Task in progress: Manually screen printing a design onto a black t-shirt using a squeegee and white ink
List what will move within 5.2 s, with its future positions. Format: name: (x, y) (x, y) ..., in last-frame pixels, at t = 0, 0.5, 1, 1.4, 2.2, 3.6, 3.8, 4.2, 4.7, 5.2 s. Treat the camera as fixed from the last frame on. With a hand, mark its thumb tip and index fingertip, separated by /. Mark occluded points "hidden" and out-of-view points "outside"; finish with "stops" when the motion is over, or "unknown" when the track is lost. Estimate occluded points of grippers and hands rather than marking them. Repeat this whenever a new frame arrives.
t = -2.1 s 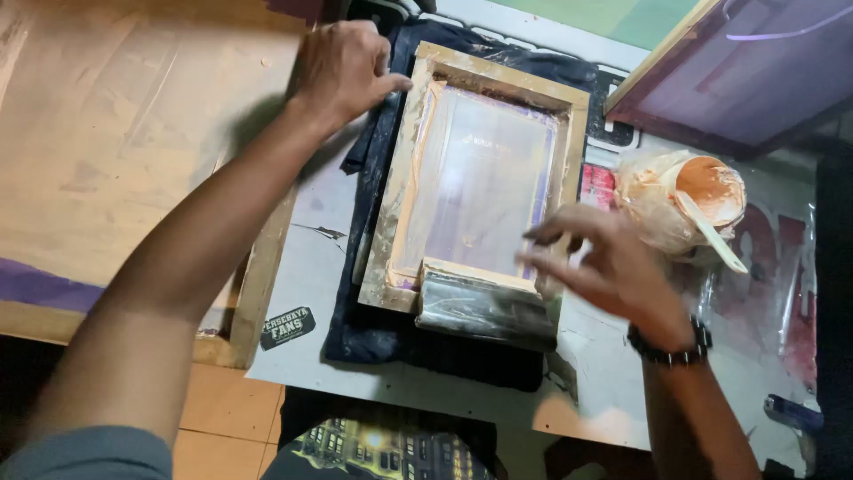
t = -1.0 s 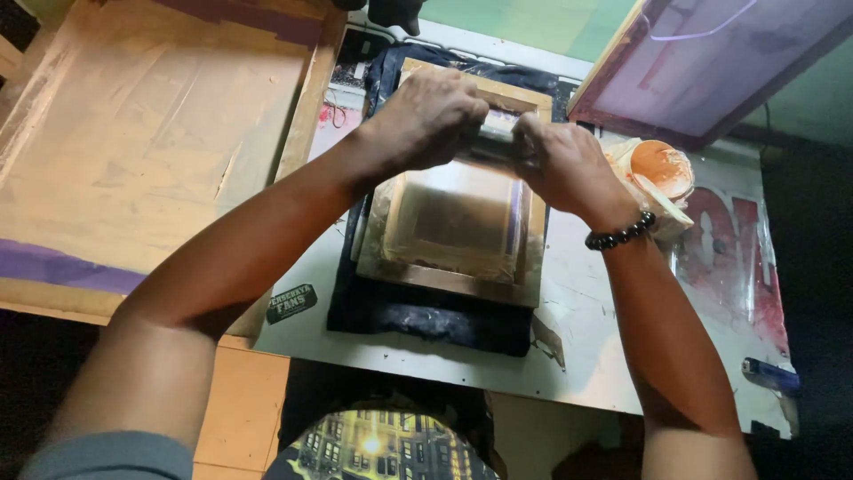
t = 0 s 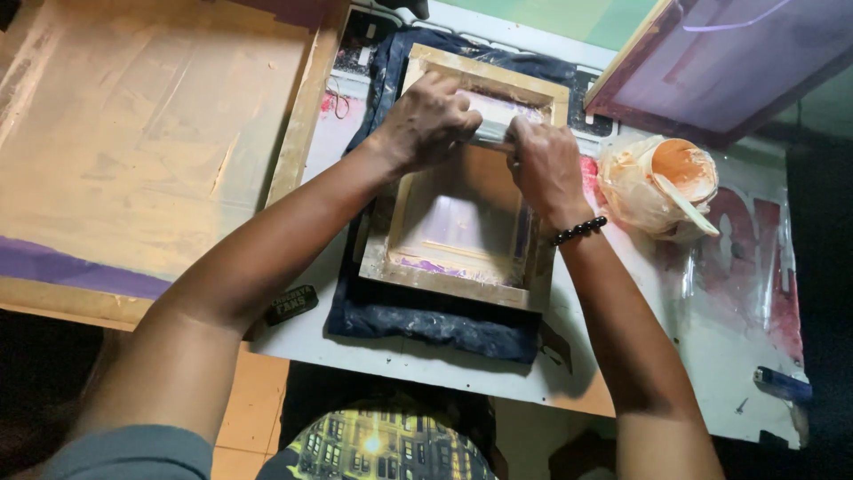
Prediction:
metal-handled squeegee: (490, 137) (491, 97) (479, 177) (476, 256) (471, 147) (479, 185) (488, 128) (478, 160) (486, 111) (471, 117)
left hand: (464, 120)/(465, 125) (460, 81)/(463, 87) (454, 169)/(451, 163) (455, 252)/(446, 240) (445, 139)/(444, 137) (445, 183)/(445, 182) (452, 119)/(454, 123) (447, 154)/(446, 153) (443, 90)/(466, 103) (427, 113)/(446, 102)
right hand: (518, 141)/(517, 139) (523, 117)/(518, 99) (495, 190)/(505, 181) (505, 272)/(499, 252) (494, 163)/(491, 149) (512, 196)/(504, 187) (515, 145)/(519, 140) (476, 170)/(507, 171) (490, 129)/(494, 91) (477, 133)/(497, 120)

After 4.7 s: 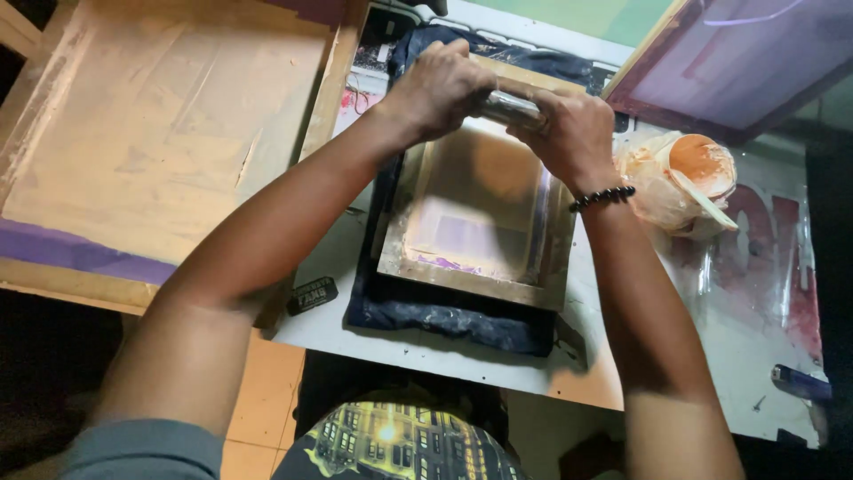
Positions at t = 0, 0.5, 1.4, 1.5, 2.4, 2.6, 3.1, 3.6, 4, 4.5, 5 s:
metal-handled squeegee: (505, 107) (489, 113) (477, 223) (476, 234) (503, 128) (489, 165) (503, 112) (498, 203) (497, 140) (507, 102) (494, 195)
left hand: (463, 86)/(485, 100) (446, 109)/(465, 98) (431, 214)/(440, 210) (435, 246)/(432, 227) (465, 120)/(473, 126) (458, 158)/(459, 165) (469, 106)/(479, 98) (461, 191)/(459, 193) (451, 137)/(469, 141) (464, 101)/(479, 84) (466, 188)/(458, 184)
right hand: (508, 125)/(512, 88) (494, 129)/(514, 117) (481, 232)/(518, 233) (484, 244)/(512, 244) (539, 141)/(525, 134) (523, 171)/(516, 173) (507, 130)/(513, 98) (501, 218)/(528, 210) (536, 150)/(519, 151) (516, 125)/(537, 107) (510, 199)/(519, 195)

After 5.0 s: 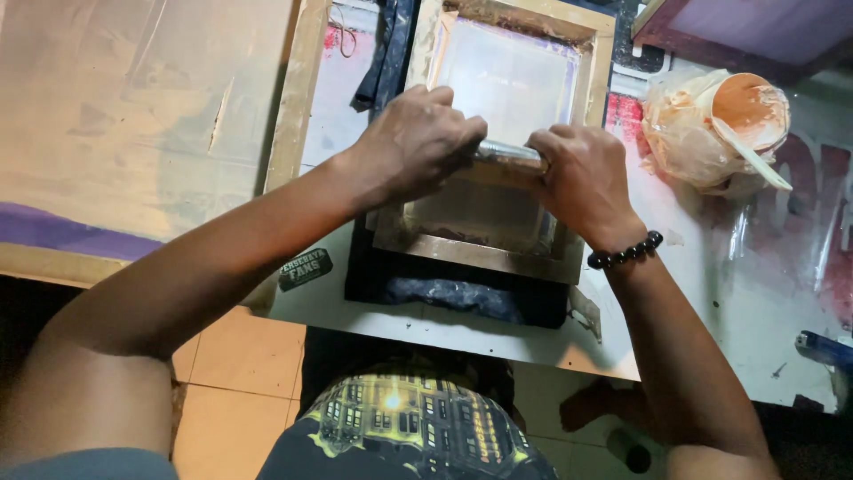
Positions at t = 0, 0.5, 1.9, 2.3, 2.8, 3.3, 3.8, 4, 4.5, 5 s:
metal-handled squeegee: (504, 157) (495, 126) (512, 22) (489, 108) (500, 177) (533, 43) (509, 193) (508, 208) (510, 163) (535, 56)
left hand: (472, 151)/(462, 145) (453, 131)/(466, 118) (460, 6)/outside (437, 95)/(456, 87) (445, 177)/(463, 151) (485, 32)/(503, 20) (473, 191)/(468, 178) (456, 199)/(465, 182) (479, 146)/(472, 146) (481, 41)/(498, 32)
right hand: (523, 162)/(533, 157) (499, 142)/(528, 137) (519, 46)/(553, 39) (493, 128)/(535, 129) (522, 202)/(549, 186) (536, 64)/(574, 59) (523, 212)/(542, 197) (519, 226)/(545, 217) (515, 184)/(566, 188) (541, 72)/(565, 62)

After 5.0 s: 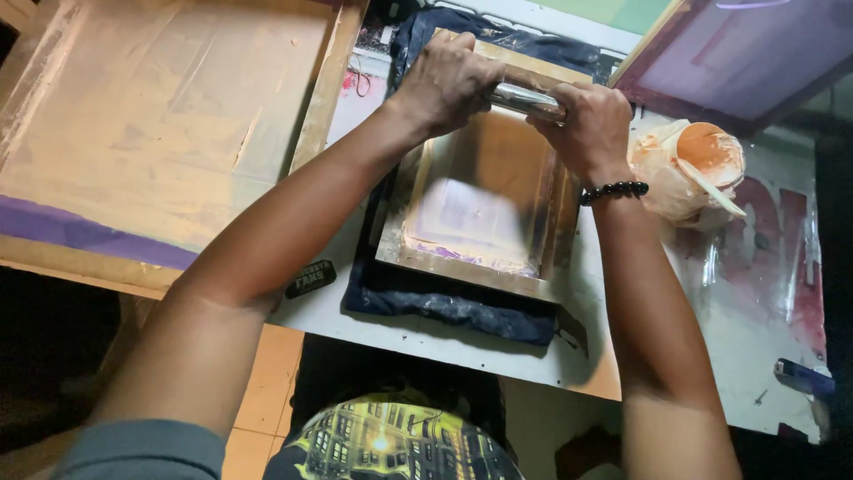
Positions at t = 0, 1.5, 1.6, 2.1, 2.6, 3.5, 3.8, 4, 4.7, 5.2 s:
metal-handled squeegee: (524, 103) (496, 238) (494, 226) (518, 80) (498, 109) (510, 189) (528, 171) (523, 134) (516, 88) (493, 172)
left hand: (478, 89)/(493, 82) (449, 223)/(461, 208) (443, 217)/(460, 197) (483, 56)/(488, 60) (462, 106)/(464, 92) (475, 172)/(473, 171) (497, 149)/(489, 148) (490, 108)/(479, 115) (474, 91)/(478, 71) (454, 173)/(456, 156)
right hand: (529, 117)/(549, 109) (517, 258)/(535, 246) (510, 254)/(537, 240) (522, 103)/(561, 100) (513, 131)/(532, 120) (518, 213)/(548, 212) (542, 189)/(568, 196) (543, 148)/(547, 131) (538, 112)/(549, 96) (515, 180)/(523, 175)

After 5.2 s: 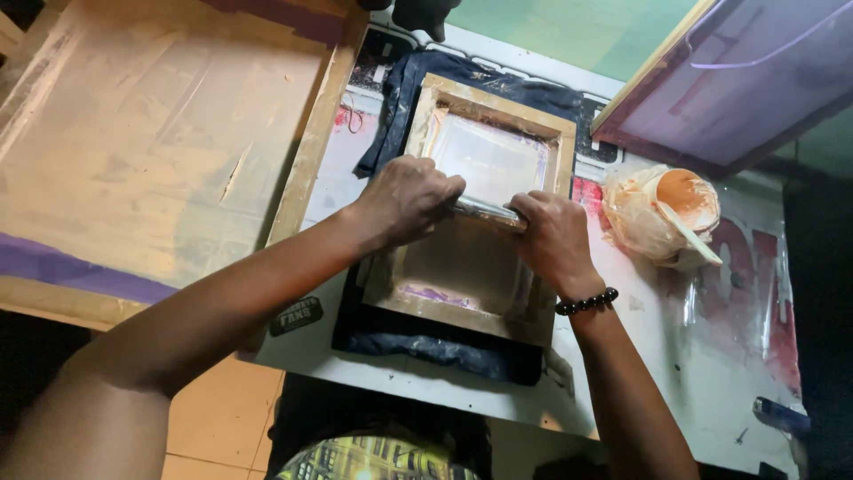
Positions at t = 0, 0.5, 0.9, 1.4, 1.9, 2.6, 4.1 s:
metal-handled squeegee: (484, 215) (502, 184) (494, 214) (491, 165) (490, 224) (513, 145) (491, 131)
left hand: (445, 214)/(447, 198) (466, 187)/(459, 174) (450, 209)/(451, 202) (449, 165)/(456, 143) (444, 222)/(445, 208) (463, 114)/(471, 121) (453, 121)/(454, 108)
right hand: (505, 222)/(513, 218) (524, 210)/(532, 202) (529, 239)/(536, 227) (507, 179)/(521, 173) (512, 248)/(527, 237) (547, 170)/(547, 156) (496, 150)/(515, 136)

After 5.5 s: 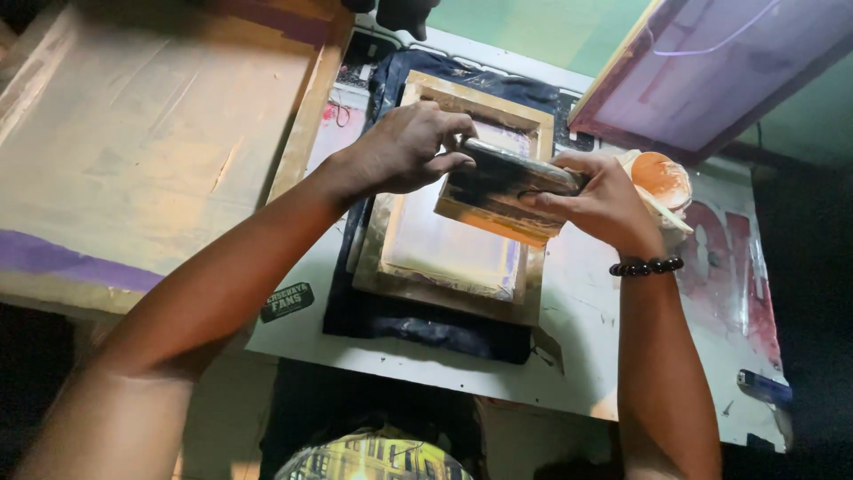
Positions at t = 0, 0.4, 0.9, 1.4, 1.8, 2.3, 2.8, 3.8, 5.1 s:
metal-handled squeegee: (507, 191) (496, 196) (469, 241) (458, 262) stops
left hand: (458, 163)/(468, 142) (442, 190)/(455, 165) (429, 239)/(426, 233) (413, 308)/(412, 268) (372, 281)/(342, 250) (374, 301)/(349, 268) (338, 300)/(355, 248) (358, 301)/(340, 232) (358, 256)/(346, 246)
right hand: (527, 206)/(536, 189) (518, 227)/(521, 205) (499, 268)/(499, 244) (485, 325)/(500, 292) (539, 311)/(543, 297) (520, 330)/(533, 296) (512, 315)/(548, 290) (501, 314)/(584, 301) (498, 342)/(489, 325)

